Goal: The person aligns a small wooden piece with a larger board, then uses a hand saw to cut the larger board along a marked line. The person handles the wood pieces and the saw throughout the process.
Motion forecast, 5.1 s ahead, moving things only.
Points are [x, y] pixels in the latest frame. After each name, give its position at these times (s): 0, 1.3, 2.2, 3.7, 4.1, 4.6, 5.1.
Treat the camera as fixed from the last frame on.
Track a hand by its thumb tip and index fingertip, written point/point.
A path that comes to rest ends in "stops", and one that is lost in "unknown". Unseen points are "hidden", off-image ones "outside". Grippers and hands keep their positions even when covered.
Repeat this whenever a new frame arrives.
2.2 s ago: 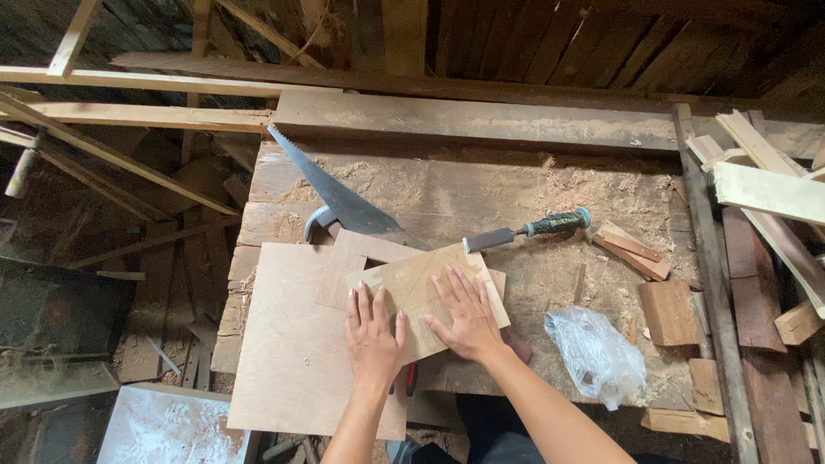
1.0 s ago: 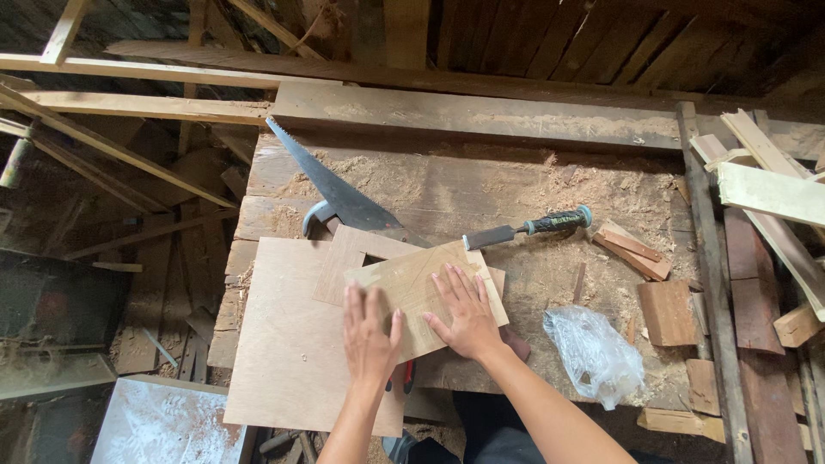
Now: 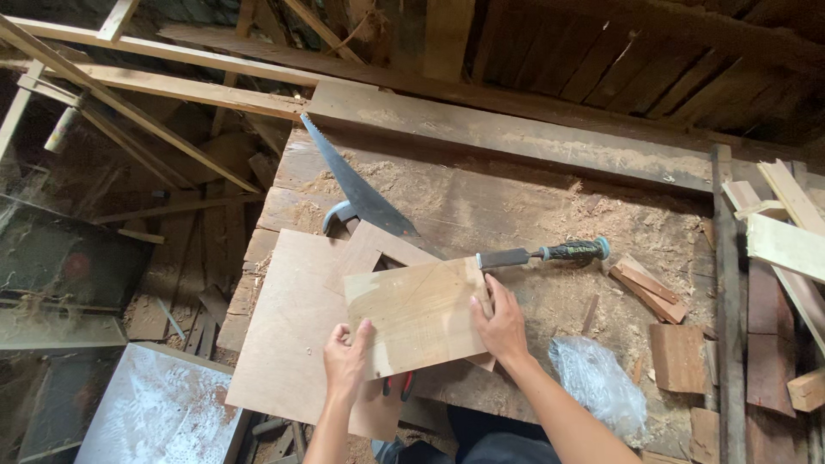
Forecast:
thick pale wooden board: [416, 316] [380, 294] [341, 300] [353, 302] [353, 305] [350, 303] [409, 261]
plywood piece with two square holes: [379, 250] [450, 296] [466, 251] [462, 248] [465, 254] [420, 262] [400, 286]
left hand: [367, 322]/[364, 334] [359, 327]/[342, 325] [310, 347]/[307, 340] [326, 345]/[320, 342] [322, 347]/[320, 342] [340, 340]/[339, 338] [404, 350]/[412, 363]
right hand: [475, 301]/[490, 277] [437, 343]/[444, 314] [455, 291]/[473, 271] [452, 298]/[463, 265] [450, 296]/[467, 263] [429, 322]/[438, 280] [418, 345]/[415, 302]

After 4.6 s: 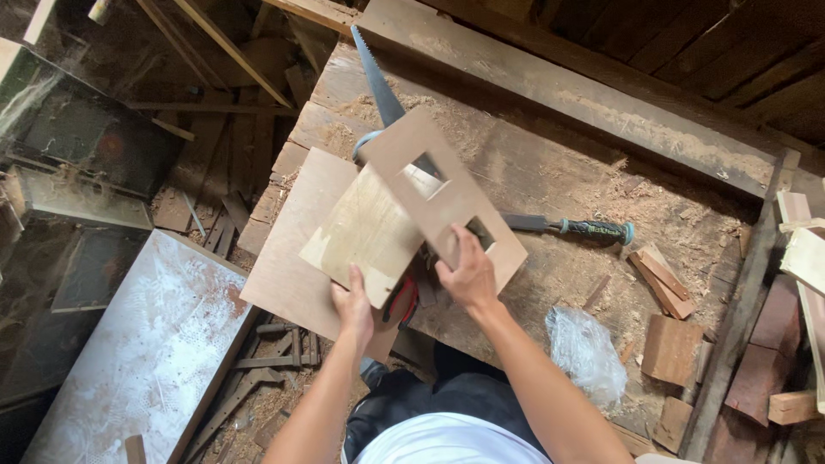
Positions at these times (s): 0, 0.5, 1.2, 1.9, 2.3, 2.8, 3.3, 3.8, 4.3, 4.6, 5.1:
thick pale wooden board: [369, 232] [431, 211] stops
plywood piece with two square holes: [445, 206] [420, 226] [421, 239] [404, 238] [393, 239] [379, 244] [340, 269] [319, 299] [326, 306] [341, 305] [357, 309]
left hand: [353, 265]/[352, 263] [411, 287]/[416, 300] [322, 250]/[332, 248] [309, 266]/[316, 262] [314, 260]/[296, 254] [324, 256]/[308, 245] [288, 285]/[275, 279] [268, 313]/[261, 306] [273, 317]/[271, 310] [292, 312]/[291, 309] [307, 314]/[310, 317]
right hand: [441, 266]/[458, 228] [426, 285]/[432, 244] [436, 288]/[434, 251] [413, 274]/[419, 241] [396, 290]/[402, 252] [373, 295]/[381, 263] [347, 290]/[352, 269] [325, 286]/[329, 256] [325, 287]/[350, 271] [335, 281]/[368, 270] [352, 288]/[388, 277]

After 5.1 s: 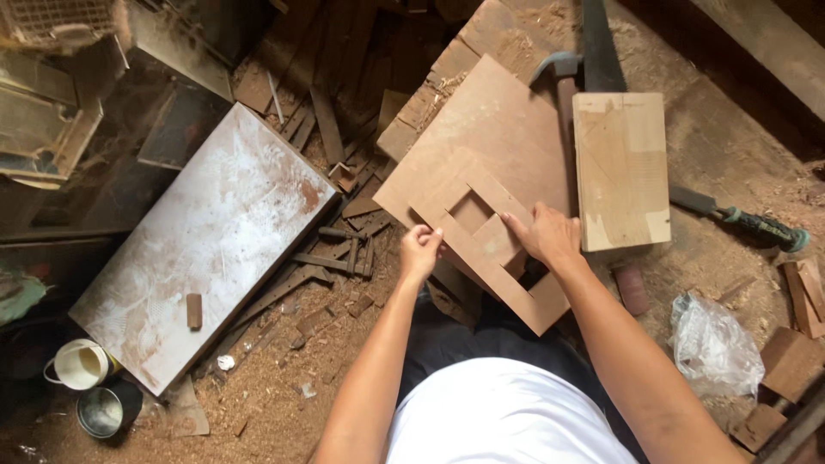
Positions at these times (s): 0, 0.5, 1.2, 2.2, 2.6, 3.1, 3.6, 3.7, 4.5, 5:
plywood piece with two square holes: [496, 237] [491, 231] [454, 219] [475, 229] [462, 218] [465, 218] [459, 216] [447, 215] [462, 226] [463, 227]
left hand: [441, 228]/[440, 232] [432, 223]/[433, 223] [408, 206]/[398, 193] [386, 212]/[378, 200] [386, 201]/[370, 193] [388, 204]/[367, 194] [384, 201]/[367, 187] [374, 197]/[356, 184] [389, 200]/[377, 188] [388, 202]/[376, 191]
right hand: [504, 215]/[536, 214] [498, 205]/[527, 211] [482, 201]/[491, 220] [486, 197]/[495, 207] [479, 189]/[490, 191] [476, 184]/[482, 177] [468, 190]/[478, 176] [461, 196]/[466, 176] [476, 216]/[478, 185] [495, 238]/[488, 189]

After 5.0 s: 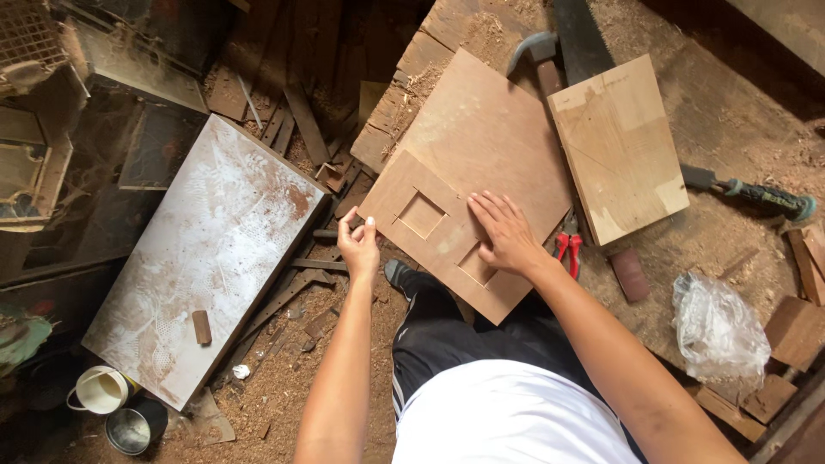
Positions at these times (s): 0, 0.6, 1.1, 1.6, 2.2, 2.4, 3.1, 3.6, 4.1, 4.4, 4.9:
left hand: [371, 220]/[357, 209] [370, 221]/[357, 209] [372, 222]/[358, 211] [371, 223]/[357, 211] [391, 225]/[381, 238] [391, 225]/[382, 239] [398, 227]/[378, 237] [369, 219]/[355, 209] [368, 221]/[360, 217] [366, 220]/[355, 215] [368, 195]/[365, 188]
right hand: [484, 247]/[471, 198] [480, 248]/[474, 200] [482, 250]/[475, 202] [481, 243]/[474, 205] [526, 217]/[528, 209] [498, 221]/[505, 211] [464, 218]/[483, 207] [445, 207]/[457, 186] stops

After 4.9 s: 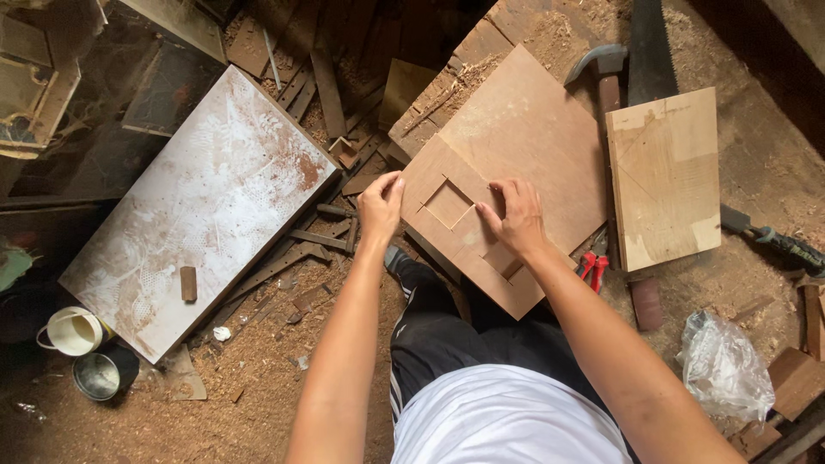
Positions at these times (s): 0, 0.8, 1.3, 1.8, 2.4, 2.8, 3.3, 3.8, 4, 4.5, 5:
plywood piece with two square holes: [476, 229] [476, 229] [471, 229] [477, 213] [481, 187] [484, 213] [478, 214] [479, 209] [485, 208] stops
large plywood sheet: [514, 156] [514, 156] [515, 156] [528, 157] [597, 142] [606, 177] [601, 178] [597, 168] [599, 160] stops
left hand: [400, 181]/[397, 172] [390, 190]/[379, 185] [390, 203]/[396, 218] [389, 167]/[389, 166] [404, 188]/[399, 163] [418, 229]/[410, 198] [413, 233]/[406, 202] [408, 217]/[400, 186] [415, 214]/[407, 182] stops
right hand: [479, 206]/[493, 184] [481, 201]/[492, 183] [434, 152]/[436, 123] [445, 88]/[447, 80] [556, 131]/[575, 122] [570, 190]/[590, 189] [560, 195]/[579, 188] [556, 172]/[582, 162] [563, 163]/[595, 151] [562, 156]/[598, 153] [561, 152]/[605, 136]

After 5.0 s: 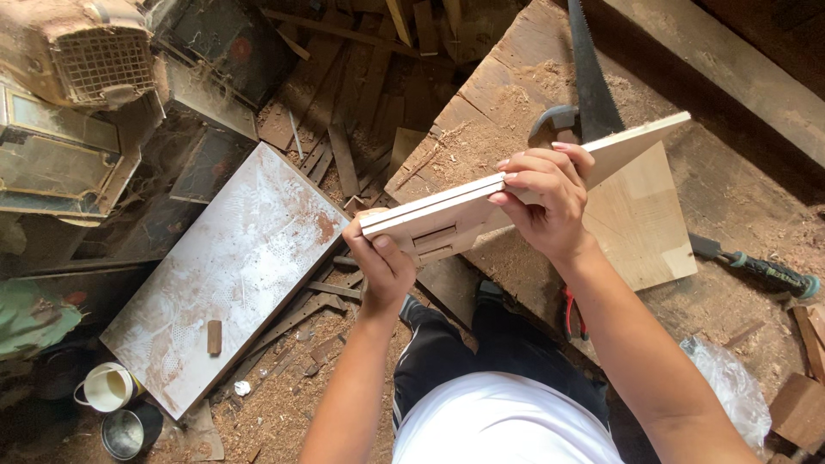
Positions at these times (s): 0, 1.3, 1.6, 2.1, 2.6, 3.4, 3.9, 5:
plywood piece with two square holes: [437, 237] [436, 248] [417, 273] [413, 288] [422, 282] [425, 275] stops
large plywood sheet: [523, 193] [518, 197] [480, 208] [454, 216] [463, 214] [465, 207] stops
left hand: [383, 241]/[378, 219] [382, 248]/[377, 232] [358, 259]/[352, 244] [332, 266]/[333, 263] [347, 260]/[345, 265] [351, 252]/[355, 258] [353, 249]/[365, 255] [393, 263]/[393, 280]
right hand: [486, 192]/[513, 178] [480, 199]/[507, 172] [437, 197]/[451, 188] [383, 219]/[371, 199] [405, 235]/[395, 210] [412, 225]/[401, 206] [412, 225]/[400, 206] [422, 234]/[416, 205]

